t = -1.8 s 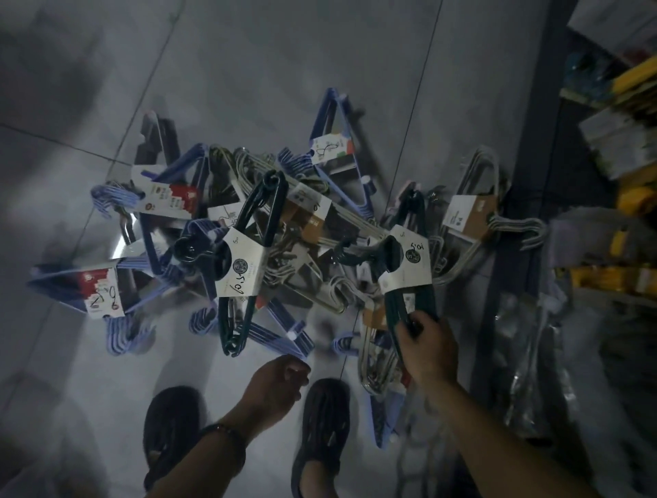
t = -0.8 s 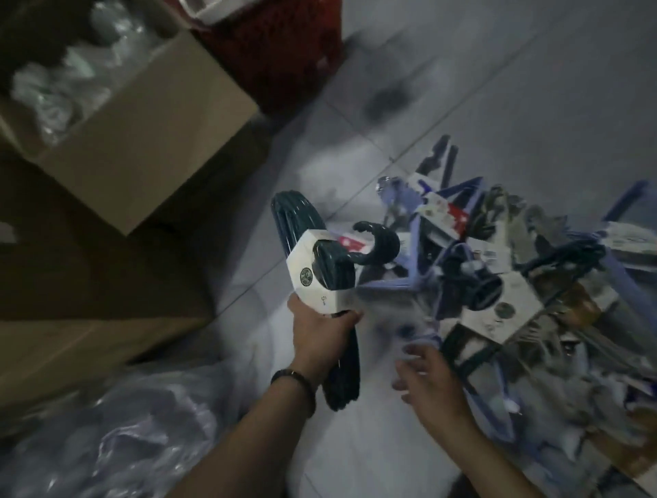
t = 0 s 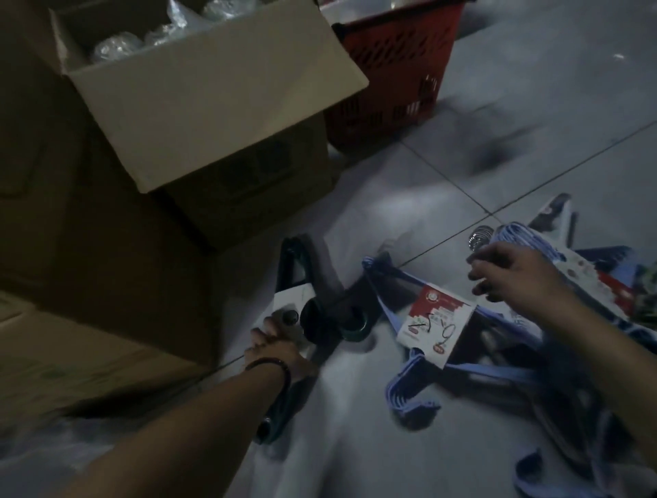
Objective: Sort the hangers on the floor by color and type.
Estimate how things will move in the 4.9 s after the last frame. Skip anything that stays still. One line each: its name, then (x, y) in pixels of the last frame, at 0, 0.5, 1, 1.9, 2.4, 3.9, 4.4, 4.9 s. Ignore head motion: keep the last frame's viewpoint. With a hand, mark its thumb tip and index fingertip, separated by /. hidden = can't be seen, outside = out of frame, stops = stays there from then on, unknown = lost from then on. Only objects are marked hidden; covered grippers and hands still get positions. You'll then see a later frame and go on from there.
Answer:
dark green hanger bundle: (293, 323) (352, 342) (352, 342) (352, 342) (352, 342) (352, 342) (352, 342) hidden
dark green hanger bundle: outside outside outside outside (376, 271) (288, 325) stops
blue hanger bundle with red and white label: (436, 324) (436, 324) (436, 324) (436, 324) (436, 324) (444, 330) (452, 320) (472, 314)
blue hanger bundle with red and white label: (593, 282) (593, 282) (593, 282) (593, 282) (593, 282) (593, 282) (593, 282) (614, 274)
left hand: (320, 361)/(271, 320) (613, 346)/(601, 337) outside outside (389, 216)/(382, 239) (419, 329)/(417, 308) (439, 330)/(433, 295) (477, 341)/(468, 303)
right hand: (476, 266)/(468, 264) outside outside outside (407, 247)/(387, 261) (478, 315)/(475, 305) (579, 379)/(592, 362) outside

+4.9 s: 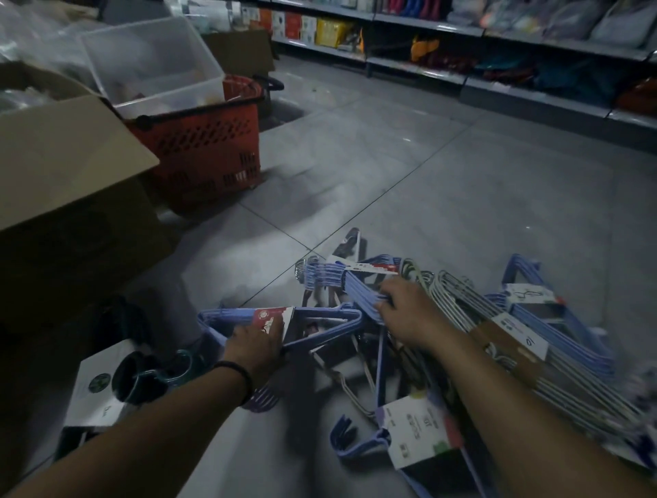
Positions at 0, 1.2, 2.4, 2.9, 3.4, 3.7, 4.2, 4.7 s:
blue hanger bundle with red and white label: (273, 325) (268, 348) (198, 434) (216, 436) (122, 487) stops
blue hanger bundle with red and white label: (368, 275) (371, 280) (371, 280) (370, 278) (363, 273) (350, 256) (301, 235) (274, 279)
left hand: (288, 348)/(279, 320) (291, 341)/(300, 315) (205, 418)/(208, 416) (254, 373)/(250, 367) (351, 354)/(347, 363) (350, 301)/(356, 330) (291, 237)/(319, 249) (249, 266)/(252, 275)
right hand: (378, 302)/(379, 304) (257, 360)/(278, 295) (300, 426)/(296, 429) (353, 315)/(358, 302) (371, 318)/(376, 304) (375, 272)/(377, 259) (369, 281)/(363, 278) (361, 263)/(349, 275)

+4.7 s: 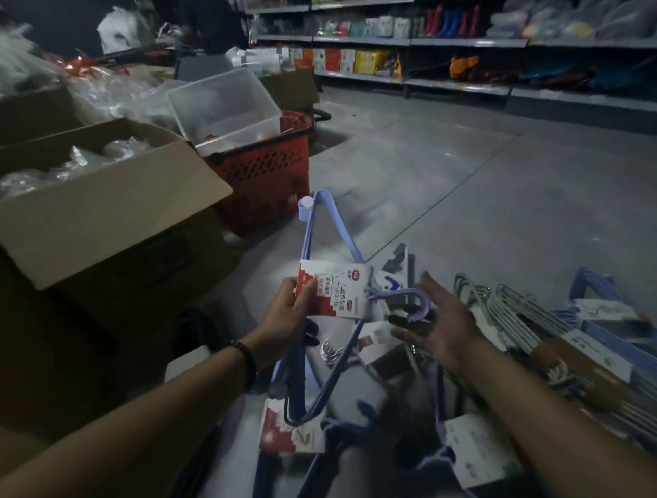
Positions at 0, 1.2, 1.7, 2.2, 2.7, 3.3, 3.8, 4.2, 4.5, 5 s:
blue hanger bundle with red and white label: (335, 291) (293, 405) (290, 330) (306, 295) (296, 367) (291, 416) stops
blue hanger bundle with multicolored label: (477, 450) (477, 450) (477, 450) (477, 450) (477, 450) (477, 450) (487, 449) (494, 449) (492, 450) (469, 425)
left hand: (314, 279)/(314, 287) (278, 419)/(273, 405) (275, 339)/(277, 327) (254, 250)/(285, 292) (290, 365)/(290, 377) (281, 409)/(275, 420) (397, 345)/(381, 350) (455, 429)/(440, 403) (454, 456)/(438, 400) (439, 422)/(416, 386)
right hand: (419, 275)/(406, 286) (356, 406)/(371, 416) (348, 362)/(360, 321) (383, 271)/(381, 274) (361, 348)/(363, 364) (357, 392)/(364, 399) (443, 345)/(451, 352) (491, 410)/(506, 412) (481, 401)/(498, 404) (464, 365)/(477, 373)

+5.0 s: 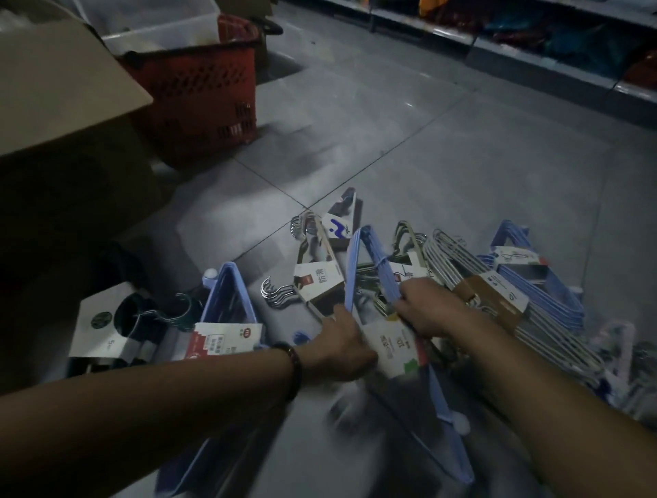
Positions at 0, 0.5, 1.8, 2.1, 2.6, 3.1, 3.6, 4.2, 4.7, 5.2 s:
blue hanger bundle with multicolored label: (392, 347) (350, 284) (408, 469) (399, 473) (396, 493) (385, 460) stops
blue hanger bundle with red and white label: hidden hidden outside outside outside outside outside outside outside (444, 370)
gray hanger bundle with brown label: (652, 469) (652, 469) (652, 469) (652, 469) (652, 469) (642, 480) outside outside (650, 439) (650, 439)
left hand: (368, 348)/(350, 318) (342, 244)/(340, 251) outside outside/(432, 461) outside/(476, 492) outside/(532, 495) outside outside (515, 419)/(525, 410) (396, 271)/(418, 266)
right hand: (395, 299)/(406, 306) (379, 242)/(382, 253) (513, 487)/(510, 461) (491, 494)/(481, 471) (610, 488)/(606, 483) outside outside outside (634, 434)/(615, 442) (567, 315)/(535, 325)

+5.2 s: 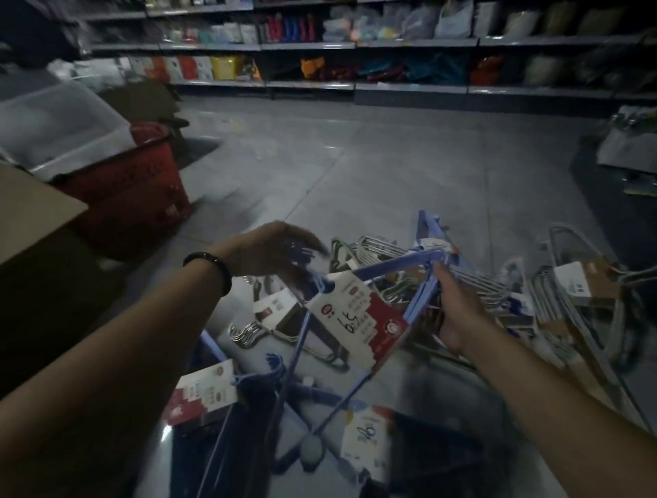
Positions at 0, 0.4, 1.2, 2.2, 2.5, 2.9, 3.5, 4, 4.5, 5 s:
blue hanger bundle with red and white label: (356, 320) (282, 294) (256, 281) (211, 356) (200, 380) (209, 382) (199, 378) stops
beige hanger bundle with white label: (277, 306) (277, 306) (277, 306) (277, 306) (277, 306) (277, 306) (275, 301) (279, 310) (252, 294) (235, 296)
left hand: (307, 267)/(322, 258) (237, 320)/(249, 314) (298, 297)/(283, 270) (196, 331)/(193, 330) (177, 341)/(166, 331) (217, 326)/(204, 308) (257, 313)/(261, 303) (232, 284)/(230, 274) (219, 319)/(204, 305) (226, 323)/(215, 302)
right hand: (437, 256)/(428, 274) (382, 273)/(374, 282) (287, 239)/(273, 251) (237, 355)/(235, 369) (221, 382)/(227, 381) (254, 363)/(253, 381) (305, 321)/(317, 317) (320, 333)/(322, 329) (288, 319)/(291, 326) (264, 316)/(275, 317)

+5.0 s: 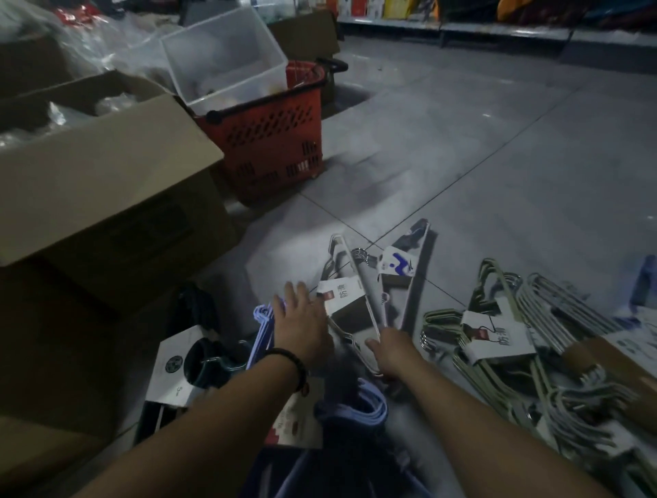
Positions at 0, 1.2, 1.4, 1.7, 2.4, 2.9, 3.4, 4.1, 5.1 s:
olive green hanger bundle with white label: (498, 336) (510, 320) (513, 311) (498, 324) (504, 331) stops
gray hanger bundle with brown label: (616, 368) (616, 368) (616, 368) (616, 368) (635, 371) (646, 280) (634, 273) outside outside
left hand: (324, 333)/(319, 301) (381, 351)/(373, 345) (383, 346)/(375, 339) (387, 348)/(385, 338) (508, 414)/(526, 367) (648, 391)/(629, 356) (548, 301)/(556, 303) outside outside
right hand: (368, 338)/(379, 339) (499, 367)/(518, 323) (512, 341)/(524, 296) (504, 375)/(503, 349) outside outside outside outside outside

